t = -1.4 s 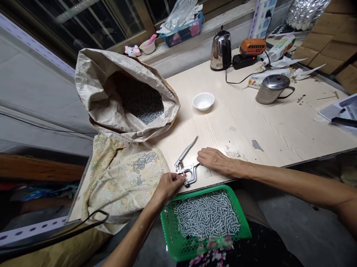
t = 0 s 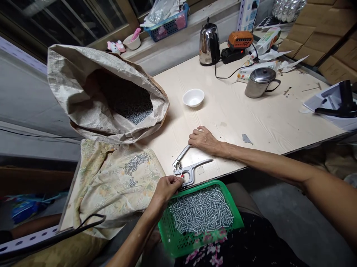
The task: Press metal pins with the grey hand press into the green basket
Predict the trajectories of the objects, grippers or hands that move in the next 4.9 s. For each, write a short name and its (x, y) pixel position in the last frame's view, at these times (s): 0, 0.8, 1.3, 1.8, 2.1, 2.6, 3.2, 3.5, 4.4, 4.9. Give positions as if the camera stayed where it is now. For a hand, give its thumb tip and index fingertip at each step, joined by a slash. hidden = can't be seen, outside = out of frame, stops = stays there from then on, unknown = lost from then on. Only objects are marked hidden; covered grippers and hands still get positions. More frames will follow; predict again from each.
grey metal hand press: (186, 168) (188, 166) (190, 163) (187, 163) (186, 163) (172, 163) (174, 162) (179, 153) (177, 153) (174, 157)
small metal pin: (183, 180) (184, 179) hidden hidden hidden hidden (172, 174) hidden hidden hidden
left hand: (186, 178)/(181, 186) (186, 177)/(182, 187) (192, 168)/(190, 151) (191, 163)/(189, 155) (189, 161)/(187, 164) (161, 164)/(162, 165) (176, 170)/(166, 179) (184, 186)/(179, 193) (148, 165)/(152, 163) (170, 167)/(171, 167)
right hand: (190, 143)/(192, 144) (202, 169)/(200, 154) (197, 169)/(193, 154) (195, 163)/(191, 154) (193, 157)/(195, 159) (186, 166)/(184, 158) (184, 158)/(188, 158) (188, 152)/(191, 153) (187, 150)/(191, 152) (188, 153)/(189, 158)

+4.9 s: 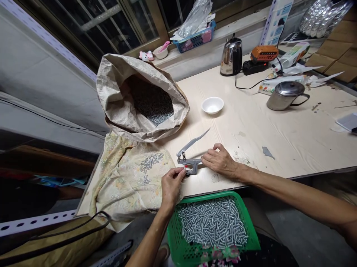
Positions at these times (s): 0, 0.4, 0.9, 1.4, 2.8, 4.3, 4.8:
grey metal hand press: (190, 159) (191, 159) (192, 165) (197, 171) (202, 172) (192, 166) (199, 163)
small metal pin: (185, 170) (186, 169) (189, 177) (195, 185) (198, 186) hidden hidden
left hand: (186, 169)/(186, 169) (189, 168)/(187, 169) (194, 177)/(188, 180) (202, 185)/(190, 190) (203, 183)/(195, 191) (205, 180)/(205, 170) (182, 177)/(185, 182)
right hand: (205, 158)/(205, 163) (206, 157)/(205, 163) (203, 160)/(207, 163) (200, 148)/(201, 149) (217, 175)/(216, 162) (204, 144)/(205, 147) (213, 139)/(212, 144)

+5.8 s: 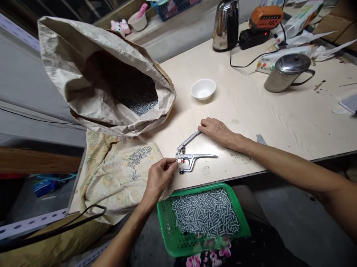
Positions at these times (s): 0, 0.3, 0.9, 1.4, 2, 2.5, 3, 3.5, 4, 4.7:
grey metal hand press: (189, 154) (188, 154) (189, 163) (191, 167) (198, 163) (192, 154) (180, 158) (178, 160) (177, 156) (177, 156)
small metal pin: (178, 162) (181, 164) (183, 176) (184, 180) hidden hidden (176, 170) (172, 168) hidden hidden
left hand: (177, 162)/(176, 162) (182, 164)/(180, 168) (187, 174)/(181, 180) (188, 179)/(184, 182) (197, 171)/(197, 157) (194, 156)/(194, 151) (175, 166)/(172, 174) (170, 166)/(169, 174) (170, 185)/(173, 188) (143, 159)/(145, 161)
right hand: (204, 129)/(202, 134) (206, 128)/(202, 132) (202, 137)/(202, 139) (210, 178)/(202, 143) (205, 170)/(203, 158) (196, 155)/(197, 150) (195, 140)/(191, 139) (195, 136)/(194, 140) (197, 134)/(193, 137) (196, 134)/(193, 135)

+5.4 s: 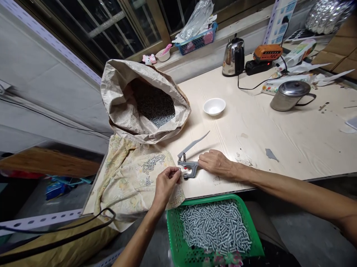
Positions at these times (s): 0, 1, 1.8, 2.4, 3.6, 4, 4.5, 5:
grey metal hand press: (190, 162) (191, 167) (193, 170) (203, 166) (193, 169) (192, 169) (192, 166) (192, 166)
small metal pin: (182, 171) (187, 178) (189, 184) hidden hidden (188, 182) hidden hidden
left hand: (182, 171)/(181, 172) (193, 177)/(187, 181) (194, 183)/(188, 189) (205, 167)/(205, 163) (192, 185)/(194, 181) (184, 179)/(182, 185) (161, 169)/(161, 172) (158, 165)/(160, 166)
right hand: (201, 162)/(203, 165) (201, 164)/(203, 166) (206, 171)/(203, 155) (208, 166)/(209, 162) (201, 145)/(201, 147) (205, 168)/(207, 167) (205, 165)/(207, 165) (205, 164)/(208, 165)

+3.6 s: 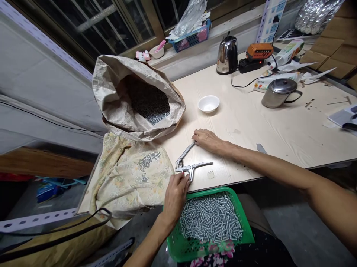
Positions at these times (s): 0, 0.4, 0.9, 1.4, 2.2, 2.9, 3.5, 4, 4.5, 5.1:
grey metal hand press: (188, 165) (187, 165) (187, 162) (187, 162) (185, 163) (186, 167) (188, 170) (188, 169) (198, 162) (190, 161)
small metal pin: hidden hidden hidden hidden (181, 173) (184, 180) (187, 183) (186, 183) hidden hidden
left hand: (187, 180)/(188, 176) (179, 175)/(177, 181) (156, 165)/(156, 169) (154, 162)/(156, 163) (181, 172)/(181, 175) (188, 177)/(182, 185) (193, 181)/(182, 191) (188, 179)/(181, 186) (202, 163)/(201, 153) (191, 168)/(187, 163)
right hand: (195, 141)/(196, 143) (199, 164)/(202, 163) (199, 160)/(201, 161) (199, 160)/(202, 161) (198, 158)/(202, 163) (198, 160)/(201, 164) (203, 169)/(190, 147) (202, 166)/(201, 155) (206, 160)/(205, 155) (207, 147)/(203, 142)

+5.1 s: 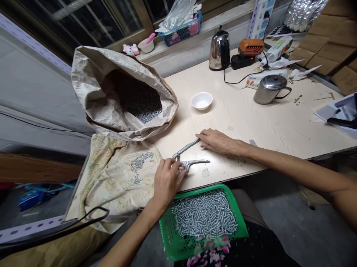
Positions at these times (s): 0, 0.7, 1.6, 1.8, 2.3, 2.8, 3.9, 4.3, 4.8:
left hand: (185, 167)/(181, 163) (177, 171)/(175, 175) (162, 181)/(162, 186) (141, 164)/(141, 168) (140, 164)/(143, 166) (137, 164)/(136, 168) (149, 181)/(148, 181) (150, 165)/(152, 166) (150, 166)/(154, 168)
right hand: (201, 146)/(197, 140) (194, 153)/(195, 146) (195, 160)/(198, 163) stops

